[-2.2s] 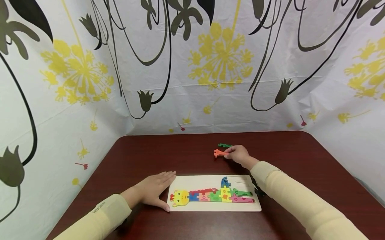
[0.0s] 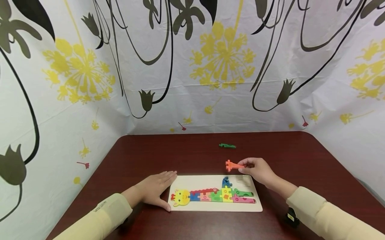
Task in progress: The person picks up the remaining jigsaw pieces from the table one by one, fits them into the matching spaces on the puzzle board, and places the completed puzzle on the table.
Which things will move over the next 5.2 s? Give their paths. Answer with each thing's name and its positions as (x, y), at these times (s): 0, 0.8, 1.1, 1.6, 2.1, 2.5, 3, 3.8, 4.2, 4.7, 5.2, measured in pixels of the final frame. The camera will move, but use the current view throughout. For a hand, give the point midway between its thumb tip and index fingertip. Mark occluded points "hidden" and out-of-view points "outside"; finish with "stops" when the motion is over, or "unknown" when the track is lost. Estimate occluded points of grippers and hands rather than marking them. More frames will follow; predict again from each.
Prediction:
orange giraffe leg puzzle piece: (234, 165) (237, 174) (238, 176) (239, 180) (238, 182) stops
right hand: (242, 167) (244, 177) (245, 180) (246, 183) (246, 184) (246, 185) (246, 185) (245, 186) (246, 186) (245, 183) (244, 174)

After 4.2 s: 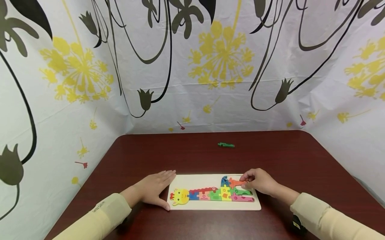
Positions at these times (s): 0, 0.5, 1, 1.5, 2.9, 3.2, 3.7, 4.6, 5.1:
right hand: (244, 185) (244, 182) (243, 173) (242, 155) (236, 145) stops

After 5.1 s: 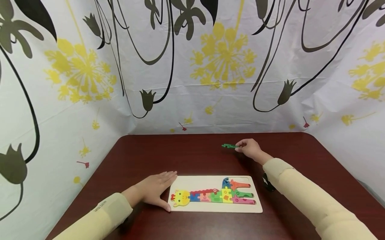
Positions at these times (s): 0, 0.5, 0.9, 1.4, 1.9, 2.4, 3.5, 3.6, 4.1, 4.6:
dark green puzzle piece: (230, 146) (233, 150) (234, 154) (233, 162) (235, 167) (236, 173) (237, 177) (237, 178) (236, 178) hidden
right hand: (239, 148) (242, 152) (244, 156) (243, 164) (245, 169) (245, 174) unknown

